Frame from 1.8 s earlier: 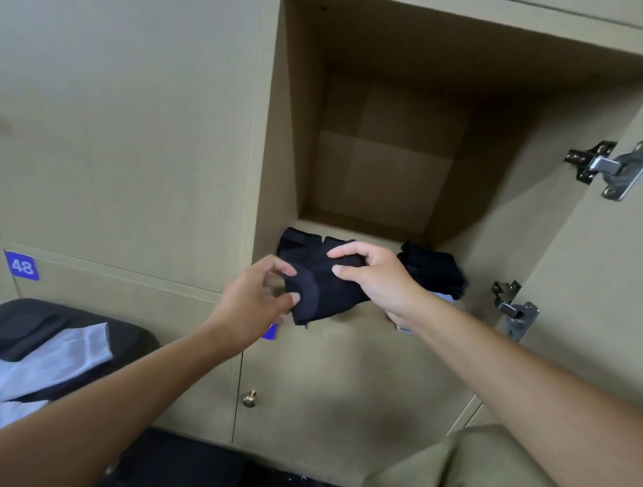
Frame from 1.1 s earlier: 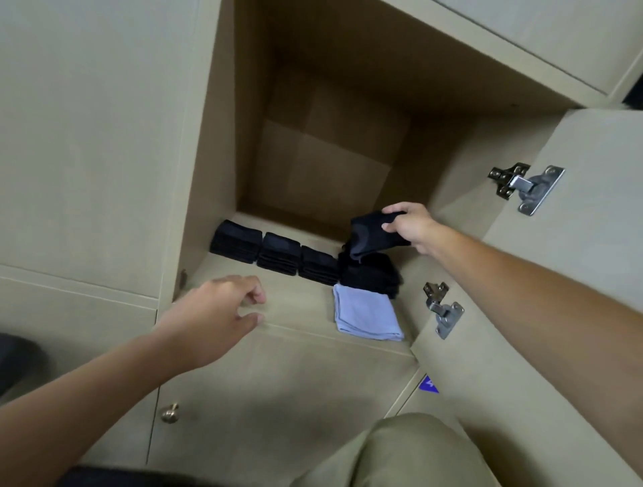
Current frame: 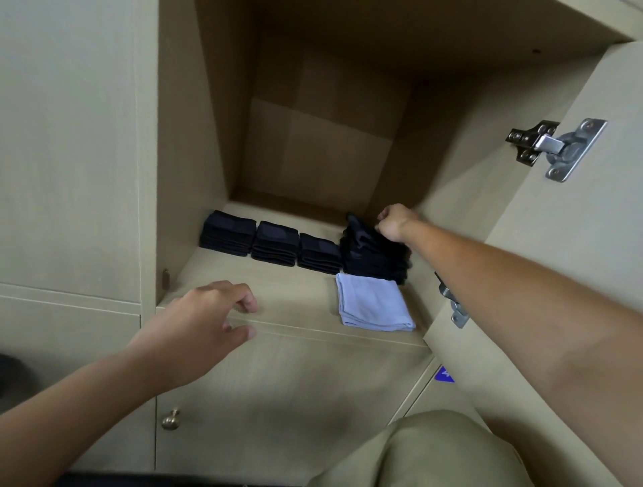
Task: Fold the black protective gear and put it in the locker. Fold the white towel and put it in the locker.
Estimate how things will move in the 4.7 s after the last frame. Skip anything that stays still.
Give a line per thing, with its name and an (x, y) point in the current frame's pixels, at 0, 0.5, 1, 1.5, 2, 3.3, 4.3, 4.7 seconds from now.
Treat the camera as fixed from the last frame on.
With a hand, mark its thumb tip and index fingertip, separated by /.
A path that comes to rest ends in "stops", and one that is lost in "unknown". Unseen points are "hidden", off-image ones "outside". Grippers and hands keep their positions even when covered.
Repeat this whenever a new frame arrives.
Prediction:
black padded brace with grey ring: (373, 239) (362, 244) (368, 259) stops
left hand: (258, 325)/(257, 313) (239, 326)/(236, 316) (188, 334)/(185, 330) (72, 366)/(68, 357) outside outside outside outside
right hand: (378, 226)/(378, 228) (355, 228)/(363, 225) (347, 224)/(350, 219) (209, 263)/(209, 269) (47, 341)/(42, 339) outside outside (64, 322)/(39, 312)

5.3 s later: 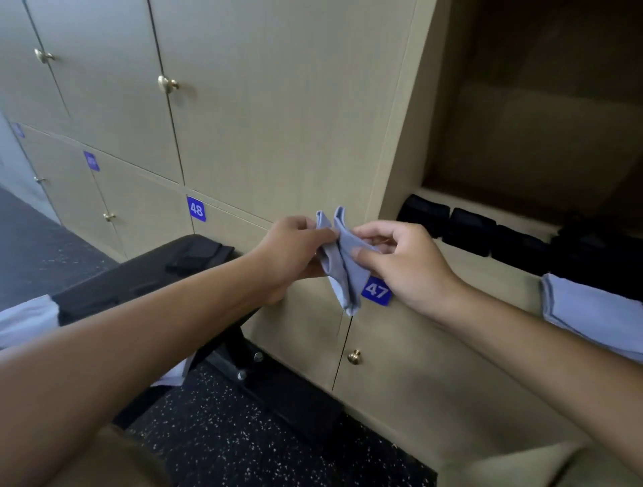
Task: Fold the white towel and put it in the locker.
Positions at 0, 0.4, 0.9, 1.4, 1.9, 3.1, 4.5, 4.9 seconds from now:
white towel: (340, 261) (404, 249) (443, 234) (522, 203) (584, 243) (612, 302) (642, 303) (642, 303)
left hand: (333, 232)/(333, 242) (358, 214)/(373, 233) (392, 224)/(416, 221) (448, 207)/(436, 195) (512, 244)/(515, 218) (577, 301)/(563, 268) (321, 279)/(313, 278) (184, 268)/(176, 272)
right hand: (353, 247)/(346, 236) (386, 210)/(376, 232) (412, 237)/(430, 213) (519, 219)/(540, 185) (575, 248)/(570, 226) (636, 319)/(616, 296) (404, 257)/(417, 265) (299, 271)/(310, 272)

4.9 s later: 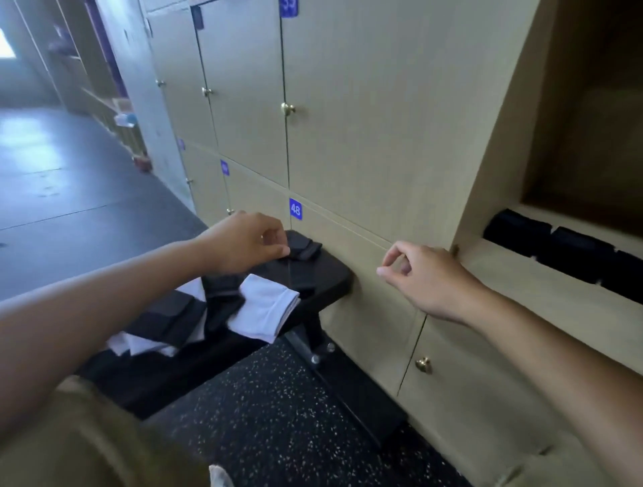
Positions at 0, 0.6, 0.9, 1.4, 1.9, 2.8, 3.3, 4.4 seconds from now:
white towel: (263, 307) (264, 312) (263, 311) (275, 265) (344, 261) (487, 254) (586, 254) outside
left hand: (288, 250)/(281, 253) (272, 302)/(281, 285) (275, 304)/(275, 286) (284, 257)/(268, 245) (337, 255)/(332, 245) (456, 237)/(439, 215) (549, 258)/(543, 247) outside
right hand: (377, 265)/(387, 268) (312, 274)/(320, 270) (304, 276)/(312, 271) (291, 277)/(298, 269) (355, 242)/(365, 225) (514, 250)/(547, 238) (633, 255)/(629, 238) outside

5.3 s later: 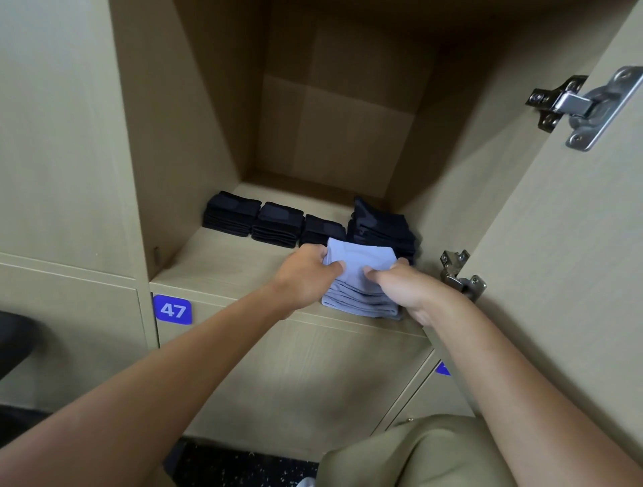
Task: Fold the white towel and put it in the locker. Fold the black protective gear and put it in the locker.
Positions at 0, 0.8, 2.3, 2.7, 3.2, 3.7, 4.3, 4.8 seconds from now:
left hand: (347, 262)/(336, 272) (249, 261)/(239, 271) outside outside outside outside outside outside
right hand: (362, 261)/(392, 264) (294, 254)/(287, 261) (13, 345)/(23, 329) outside outside (4, 354)/(10, 342) (10, 352)/(18, 338) (26, 314)/(28, 288)

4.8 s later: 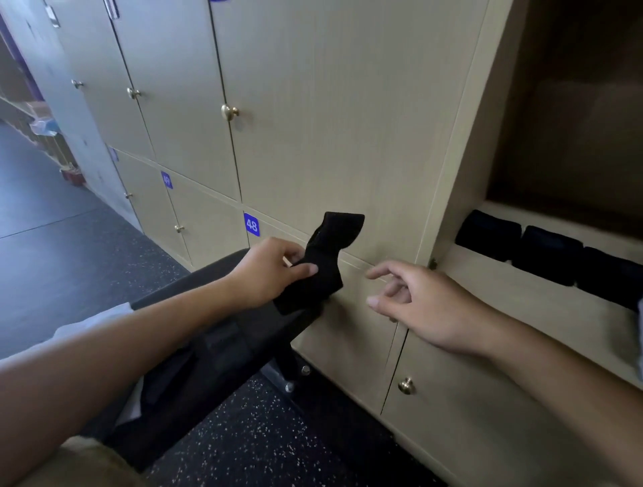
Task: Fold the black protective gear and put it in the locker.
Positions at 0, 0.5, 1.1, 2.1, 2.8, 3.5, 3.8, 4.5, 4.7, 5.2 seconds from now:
narrow black strap: (332, 243) (407, 273) (444, 275) (399, 276) (488, 285) (491, 285) (493, 284) (467, 269) (458, 263) (458, 263)
wide black wrist wrap: (301, 286) (379, 338) (381, 329) (375, 338) (383, 334) (379, 332) (377, 327) (402, 291) (414, 285) (451, 280)
left hand: (313, 266)/(289, 275) (402, 291)/(386, 307) (382, 291)/(393, 299) (373, 270)/(394, 298) (398, 312)/(401, 304) (392, 309)/(398, 305) (386, 305)/(394, 300) (390, 285)/(386, 271) (398, 287)/(392, 277) (419, 303)/(425, 271)
right hand: (365, 296)/(362, 276) (405, 249)/(410, 264) (443, 260)/(441, 268) (393, 318)/(414, 285) (494, 305)/(500, 288) (430, 295)/(445, 260) (428, 291)/(447, 258) (437, 272)/(440, 265) (476, 241)/(444, 280) (472, 279)/(479, 259)

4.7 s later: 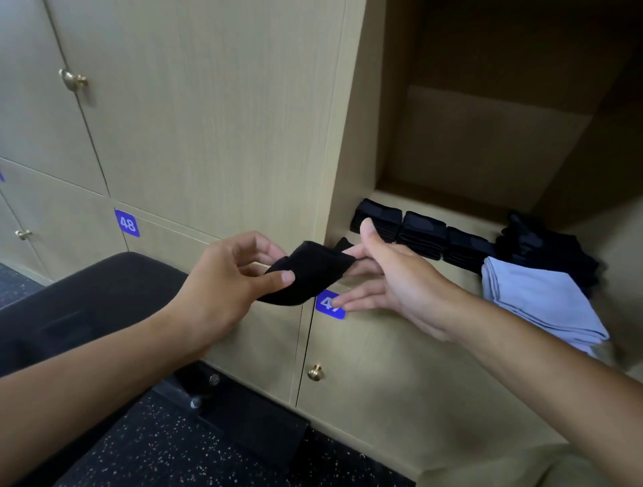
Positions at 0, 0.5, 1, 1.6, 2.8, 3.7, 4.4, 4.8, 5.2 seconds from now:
wide black wrist wrap: (304, 273) (341, 265) (395, 255) (453, 265) (436, 219) (480, 223) (469, 236) (469, 238) (480, 243)
left hand: (291, 277)/(284, 268) (311, 291)/(314, 258) (325, 288)/(328, 266) (365, 283)/(361, 256) (389, 242)/(385, 262) (393, 298)/(399, 306) (393, 308)/(395, 311) (379, 307)/(377, 309) (339, 312)/(333, 319)
right hand: (359, 225)/(335, 265) (358, 262)/(363, 242) (402, 250)/(391, 228) (451, 237)/(454, 202) (452, 212)/(451, 197) (494, 214)/(493, 208) (495, 239)/(489, 233) (463, 237)/(465, 231) (393, 263)/(390, 260)

